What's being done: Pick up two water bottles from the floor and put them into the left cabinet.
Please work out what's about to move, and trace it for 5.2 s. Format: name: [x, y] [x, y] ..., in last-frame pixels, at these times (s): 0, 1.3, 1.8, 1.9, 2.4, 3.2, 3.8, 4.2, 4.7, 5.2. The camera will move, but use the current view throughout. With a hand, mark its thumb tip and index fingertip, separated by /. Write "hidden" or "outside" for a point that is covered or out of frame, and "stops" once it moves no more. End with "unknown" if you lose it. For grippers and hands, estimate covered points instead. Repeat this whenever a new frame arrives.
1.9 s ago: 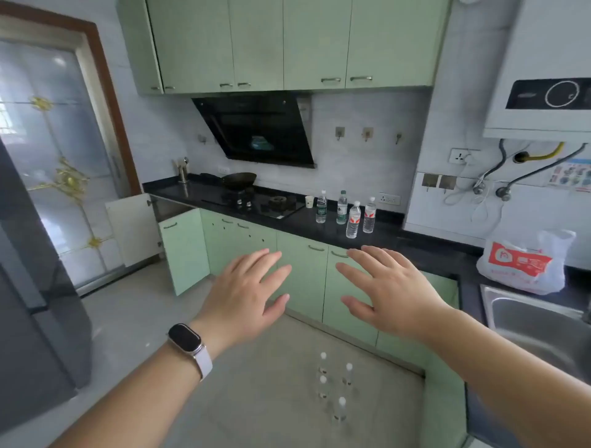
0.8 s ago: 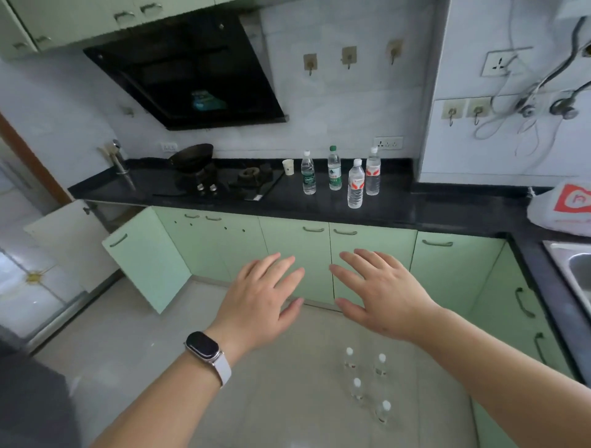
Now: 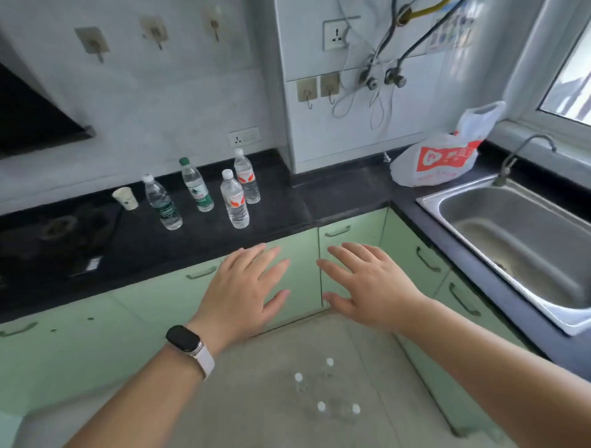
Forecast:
clear water bottle with red-and-white label: [321, 410] [321, 410] [321, 410] [323, 410] [317, 404] [278, 347] [133, 345] outside outside outside
clear water bottle with red-and-white label: [347, 412] [347, 412] [347, 412] [354, 412] [354, 412] [330, 339] [207, 314] [40, 323] outside outside
left hand: [282, 290]/[278, 266] [312, 408]/[309, 395] [325, 421]/[321, 398] [327, 420]/[322, 397] [323, 414]/[316, 397] [289, 357]/[275, 342] [151, 347]/[134, 331] outside outside outside
right hand: [328, 295]/[327, 266] [347, 414]/[365, 403] [347, 422]/[362, 409] [347, 420]/[361, 407] [345, 417]/[358, 406] [318, 349]/[334, 329] [192, 330]/[207, 300] [26, 340]/[24, 311] outside outside

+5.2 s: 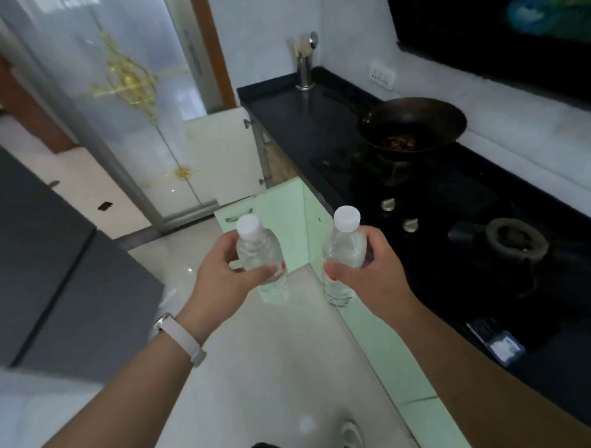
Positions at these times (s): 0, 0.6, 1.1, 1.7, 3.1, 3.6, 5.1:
clear water bottle with red-and-white label: [262, 260] [131, 232] [54, 192] [98, 145] [206, 94] [216, 105] [259, 141]
clear water bottle with red-and-white label: [344, 258] [199, 203] [102, 170] [132, 133] [214, 92] [220, 99] [259, 143]
left hand: [275, 269]/[256, 235] [148, 239]/[128, 219] [74, 198]/[60, 182] [111, 153]/[103, 141] [211, 105]/[217, 99] [219, 116]/[225, 109] [265, 143]/[265, 137]
right hand: [324, 264]/[344, 236] [196, 216]/[206, 192] [113, 185]/[121, 165] [134, 145]/[146, 132] [219, 109]/[232, 105] [224, 116]/[234, 112] [266, 147]/[273, 143]

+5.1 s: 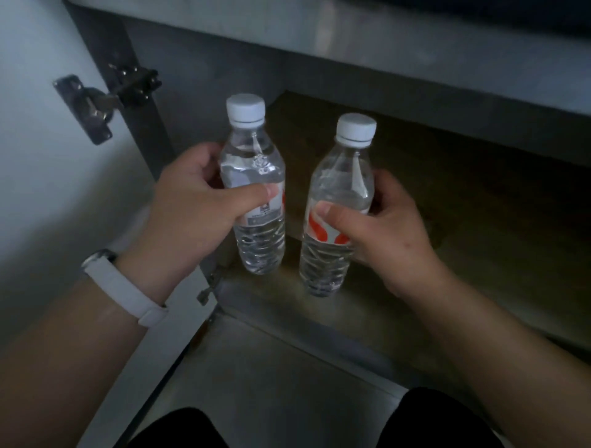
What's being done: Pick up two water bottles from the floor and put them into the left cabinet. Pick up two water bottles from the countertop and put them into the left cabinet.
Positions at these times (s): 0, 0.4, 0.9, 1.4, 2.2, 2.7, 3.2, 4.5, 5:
clear water bottle with red-and-white label: [255, 189] [302, 150] [330, 133] [332, 130] [323, 136] [323, 136] hidden hidden hidden
clear water bottle with red-and-white label: [336, 208] [394, 174] [437, 159] [434, 155] [427, 158] [427, 158] hidden hidden hidden
left hand: [272, 190]/[251, 157] [321, 143]/[302, 106] [349, 117]/[333, 90] [350, 109]/[332, 89] [293, 238]/[282, 201] [106, 338]/[122, 277] unknown
right hand: [321, 209]/[345, 174] [367, 162]/[391, 131] [416, 136]/[438, 112] [417, 129]/[439, 112] [357, 238]/[363, 206] [252, 320]/[274, 267] unknown

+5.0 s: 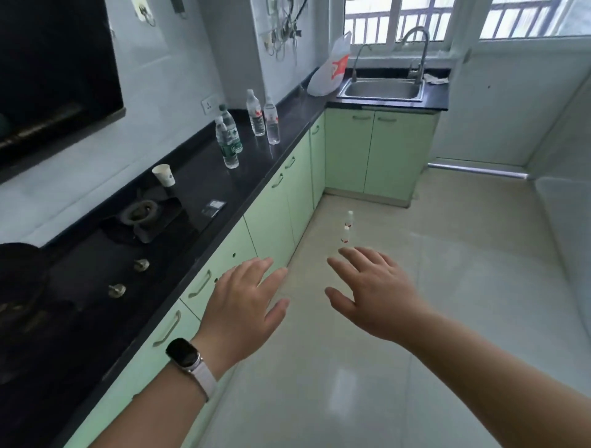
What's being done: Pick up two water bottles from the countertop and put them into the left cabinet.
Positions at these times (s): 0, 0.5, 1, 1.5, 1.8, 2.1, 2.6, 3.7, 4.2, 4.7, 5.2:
water bottle with dark green label and white cap: [226, 143] [226, 143] [226, 143] [226, 143] [226, 143] [226, 143] [226, 143] [227, 141] [232, 137] [230, 147] [249, 182]
clear water bottle with red-and-white label: [272, 121] [272, 121] [272, 121] [272, 121] [272, 121] [272, 121] [272, 121] [271, 120] [264, 121] [245, 132] [249, 154]
left hand: [281, 299]/[277, 275] [276, 220]/[273, 207] [247, 160]/[247, 152] [257, 138]/[255, 129] [270, 117]/[265, 111] [263, 114]/[256, 110] [236, 133]/[227, 134] [237, 140]/[225, 141] [242, 135]/[230, 135] [239, 145]/[228, 143] [259, 177]/[248, 176]
right hand: [330, 290]/[336, 267] [317, 208]/[324, 195] [279, 149]/[286, 141] [285, 128]/[286, 120] [293, 109]/[290, 104] [289, 108]/[285, 106] [268, 112]/[266, 111] [265, 119]/[271, 112] [262, 119]/[263, 114] [247, 131]/[242, 126] [254, 153]/[243, 146]

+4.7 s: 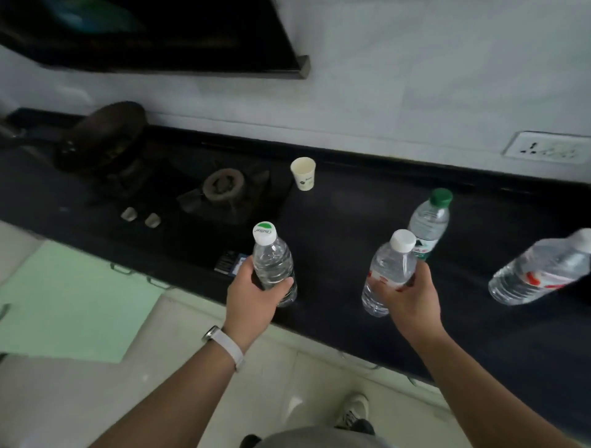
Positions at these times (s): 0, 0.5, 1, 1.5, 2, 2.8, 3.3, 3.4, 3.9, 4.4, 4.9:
water bottle with dark green label and white cap: [274, 265] [114, 344] outside outside outside outside outside outside outside outside outside
clear water bottle with red-and-white label: [389, 273] [236, 318] outside outside outside outside outside outside outside outside outside
left hand: [291, 282]/[275, 261] [142, 357]/[112, 340] outside outside outside outside outside outside outside outside outside
right hand: [371, 281]/[395, 263] [217, 330]/[241, 300] outside outside outside outside outside outside outside outside outside

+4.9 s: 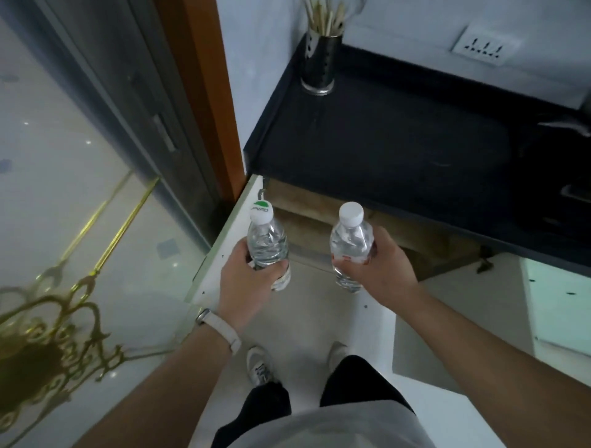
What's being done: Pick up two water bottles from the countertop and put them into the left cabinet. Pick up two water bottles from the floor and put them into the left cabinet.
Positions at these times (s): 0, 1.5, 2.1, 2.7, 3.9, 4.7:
water bottle with dark green label and white cap: [269, 246] [293, 232] [295, 204] [299, 187] [303, 187] hidden
clear water bottle with red-and-white label: [351, 247] [319, 234] [325, 208] [337, 193] [340, 194] hidden
left hand: [284, 263]/[268, 242] [301, 237]/[289, 229] [300, 205]/[290, 195] [306, 185]/[298, 175] [311, 237]/[307, 222] [357, 226]/[349, 209]
right hand: [335, 262]/[357, 237] [311, 240]/[319, 228] [317, 209]/[327, 195] [328, 190]/[342, 180] [325, 232]/[328, 220] [388, 225]/[381, 209]

